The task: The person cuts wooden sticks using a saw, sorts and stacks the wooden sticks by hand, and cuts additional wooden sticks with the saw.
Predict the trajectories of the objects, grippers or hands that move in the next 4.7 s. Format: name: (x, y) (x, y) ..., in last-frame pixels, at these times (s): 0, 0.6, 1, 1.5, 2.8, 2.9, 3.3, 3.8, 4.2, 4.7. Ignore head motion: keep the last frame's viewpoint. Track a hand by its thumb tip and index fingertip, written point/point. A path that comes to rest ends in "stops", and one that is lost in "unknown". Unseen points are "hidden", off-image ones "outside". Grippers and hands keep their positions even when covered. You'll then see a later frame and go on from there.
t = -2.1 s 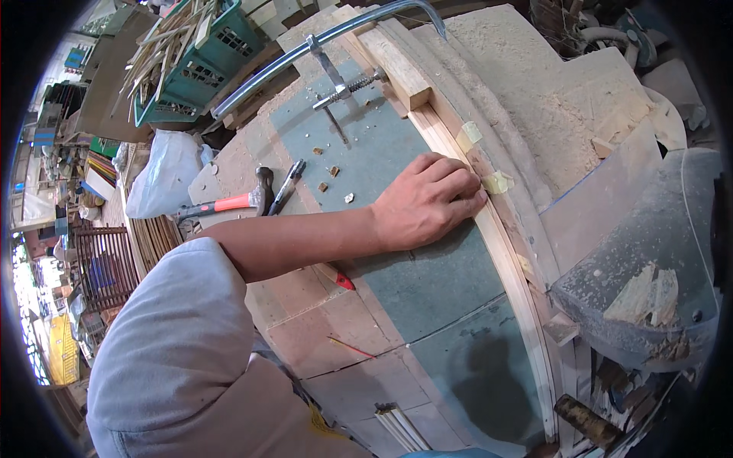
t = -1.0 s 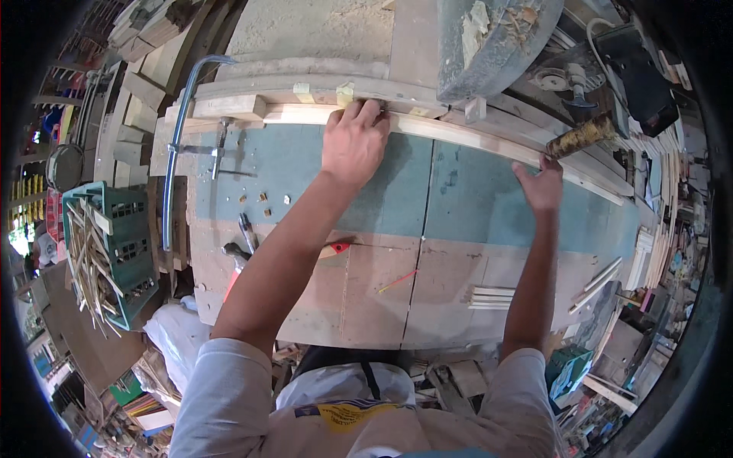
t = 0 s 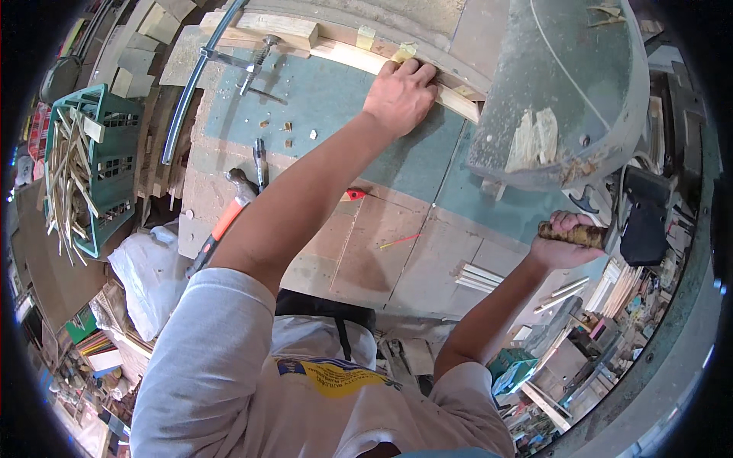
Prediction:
sliding saw with taped handle: (573, 235) (553, 271) (584, 197) (598, 162) stops
bundle of pale wooden sticks: (456, 103) (451, 99) (530, 158) (530, 158) (468, 125) (459, 112) stops
bundle of short wooden sticks: hidden hidden (389, 77) (398, 196) (492, 262) stops
left hand: (427, 96)/(427, 93) (425, 98)/(426, 94) (421, 96)/(419, 89) (426, 210)/(431, 195) (422, 113)/(426, 99) (404, 98)/(408, 84) (398, 91)/(401, 75) (392, 90)/(400, 68) (394, 91)/(402, 70) (401, 96)/(404, 79)
right hand: (604, 258)/(583, 219) (581, 301)/(563, 257) (616, 215)/(588, 177) (440, 227)/(452, 205) (552, 188)/(555, 175) (552, 186)/(556, 174) (575, 200)/(580, 197) (574, 196)/(577, 193) (567, 194)/(574, 192) (543, 179)/(563, 178)

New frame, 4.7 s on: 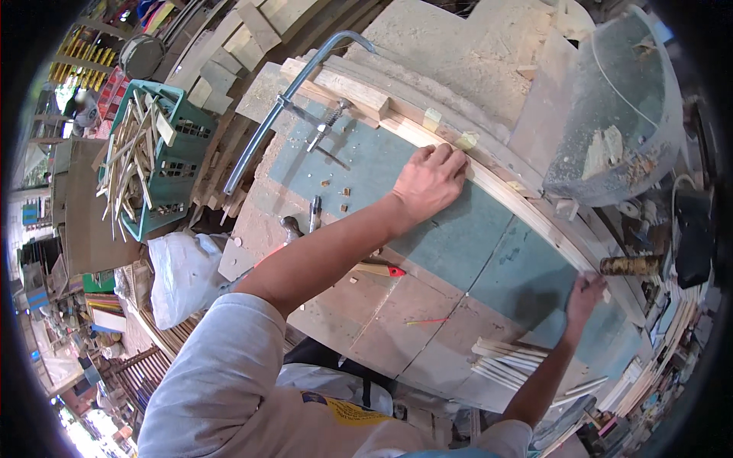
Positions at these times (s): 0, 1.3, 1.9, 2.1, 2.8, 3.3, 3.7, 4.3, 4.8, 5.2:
sliding saw with taped handle: (631, 266) (618, 284) (574, 362) (562, 375) (622, 281) (635, 247) stops
bundle of pale wooden sticks: (510, 198) (512, 196) (503, 183) (503, 186) (564, 245) (564, 245) (560, 248) (518, 216) (476, 169) (478, 172)
bundle of short wooden sticks: hidden hidden hidden hidden (447, 175) (503, 321) (501, 330) stops
left hand: (455, 181)/(461, 164) (472, 182)/(472, 173) (475, 182)/(473, 177) (475, 183)/(474, 178) (465, 191)/(468, 183) (491, 320)/(500, 307) (534, 247)/(541, 239) (475, 211)/(478, 199) (423, 160)/(430, 141) (448, 175)/(457, 156)
right hand: (579, 274)/(600, 273) (649, 307)/(629, 268) (596, 389)/(588, 344) (581, 404)/(576, 360) (624, 284)/(619, 271) (521, 338)/(527, 320) (589, 301)/(605, 293) (573, 271)/(581, 261) (545, 240)/(554, 227) (533, 236)/(545, 219)

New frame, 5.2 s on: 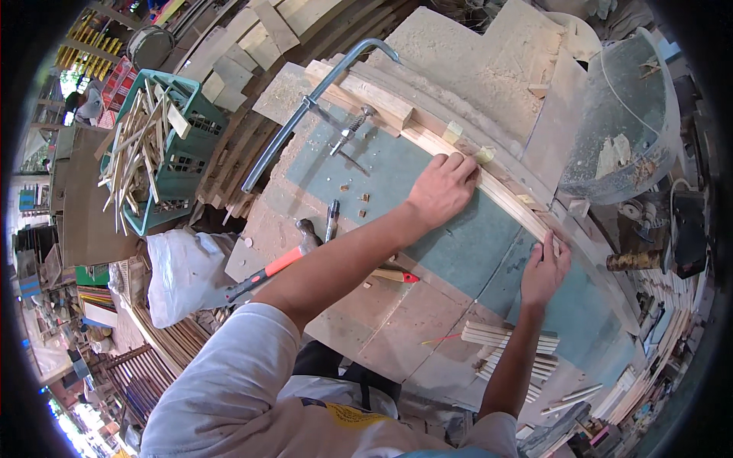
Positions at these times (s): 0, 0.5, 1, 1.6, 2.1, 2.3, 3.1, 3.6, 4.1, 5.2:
sliding saw with taped handle: (636, 261) (636, 261) (636, 261) (636, 261) (629, 272) (619, 296) (567, 377) (611, 305) (635, 271) (635, 271)
bundle of pale wooden sticks: (489, 185) (483, 183) (494, 192) (494, 192) (496, 190) (493, 188) (474, 171) (476, 172) (485, 179) (421, 183)
small wooden stick offcuts: hidden hidden hidden hidden hidden hidden hidden (555, 251) (546, 240) (119, 108)
left hand: (465, 187)/(474, 169) (460, 183)/(471, 169) (463, 178)/(474, 167) (468, 181)/(475, 170) (469, 183)/(476, 173) (470, 184)/(477, 175) (473, 183)/(478, 174) (467, 181)/(475, 170) (462, 184)/(474, 172) (137, 123)/(139, 124)
right hand: (539, 248)/(550, 233) (527, 247)/(543, 227) (555, 262)/(563, 250) (600, 279)/(601, 271) (653, 279)/(637, 253) (644, 310)/(629, 279) (585, 397)/(581, 362) (629, 322)/(614, 290) (540, 255)/(555, 242) (310, 352)/(321, 334)

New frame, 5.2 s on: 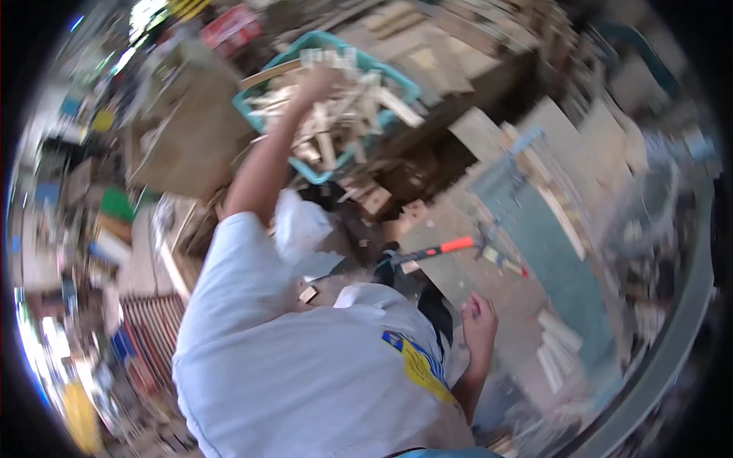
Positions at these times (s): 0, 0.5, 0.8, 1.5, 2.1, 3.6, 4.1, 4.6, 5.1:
bundle of pale wooden sticks: (561, 218) (566, 222) (561, 225) (511, 343) outside (604, 423) (551, 415) (538, 408) (538, 405)
bundle of short wooden sticks: (550, 369) (550, 369) (550, 369) (550, 369) (550, 369) (550, 369) (551, 367) (542, 354) (546, 362)
small wooden stick offcuts: (328, 60) (431, 113) hidden hidden hidden hidden hidden hidden hidden
left hand: (348, 85)/(341, 85) (449, 207)/(451, 203) (460, 274)/(459, 269) (508, 316)/(506, 320) (506, 444)/(504, 444) (597, 407)/(594, 408) (541, 394)/(540, 395) (527, 385)/(527, 386) (529, 382)/(528, 382)
right hand: (464, 307)/(473, 296) (562, 259)/(573, 257) (554, 258)/(571, 254) (463, 355)/(470, 359) (468, 449)/(476, 448) (578, 426)/(580, 421) (550, 392)/(558, 385) (544, 375)/(555, 364) (546, 376)/(555, 369)

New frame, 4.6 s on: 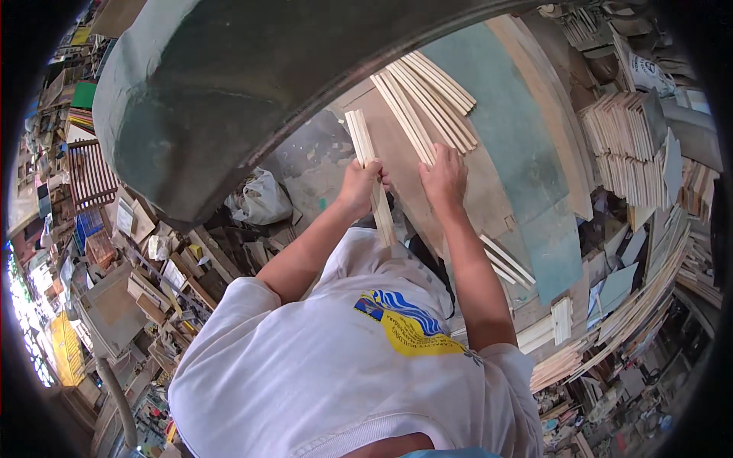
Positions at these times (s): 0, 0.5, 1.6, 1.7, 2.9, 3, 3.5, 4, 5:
bundle of pale wooden sticks: (371, 175) (374, 172) (428, 174) (430, 175) (481, 188) (486, 189) (471, 192) (469, 187) (483, 182)
bundle of short wooden sticks: (407, 117) (415, 131) (450, 166) (453, 169) (480, 188) (482, 190) hidden hidden (506, 213)
left hand: (380, 160)/(381, 164) (384, 156)/(384, 159) (440, 161)/(446, 158) (446, 164)/(451, 160) (488, 198)/(486, 189) (484, 203)/(481, 198) (478, 200)/(478, 201) (479, 194)/(475, 194) (492, 192)/(490, 194)
right hand: (422, 165)/(437, 146) (424, 167)/(436, 150) (445, 221)/(461, 206) (447, 223)/(464, 209) (456, 240)/(485, 235) (463, 241)/(489, 236) (473, 236)/(485, 223) (527, 221)/(531, 231) (498, 221)/(506, 224)

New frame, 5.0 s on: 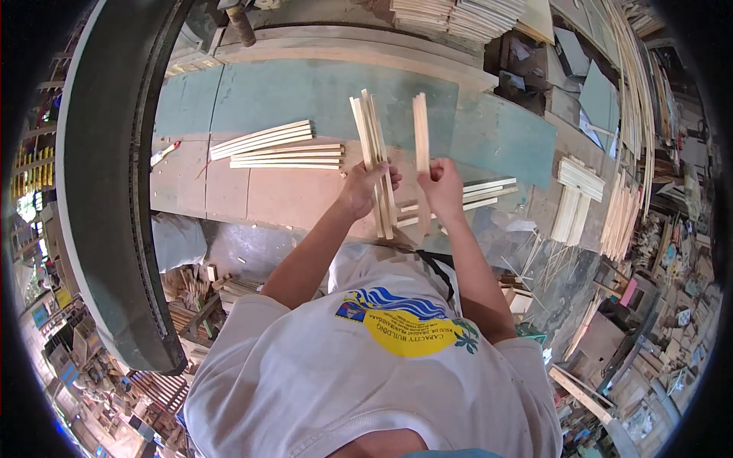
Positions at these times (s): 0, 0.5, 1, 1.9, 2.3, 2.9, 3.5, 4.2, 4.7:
bundle of pale wooden sticks: (373, 164) (391, 168) (415, 164) (527, 183) (542, 181) (532, 188) (530, 192) (547, 199) (538, 185)
bundle of short wooden sticks: (423, 160) (416, 164) (447, 178) (552, 201) (568, 200) (561, 201) (577, 205) (576, 197) (589, 198)
left hand: (386, 163)/(390, 164) (402, 165)/(412, 169) (430, 161)/(436, 160) (540, 193)/(536, 192) (554, 191)/(549, 189) (544, 193)/(538, 192) (541, 187)/(535, 187) (553, 196)/(548, 188) (543, 183)/(540, 176)
right hand: (421, 175)/(431, 169) (410, 174)/(421, 166) (434, 195)/(450, 187) (527, 226)/(534, 219) (543, 226)/(552, 214) (542, 230)/(548, 215) (573, 219)/(575, 205) (573, 207)/(575, 195) (542, 215)/(536, 211)

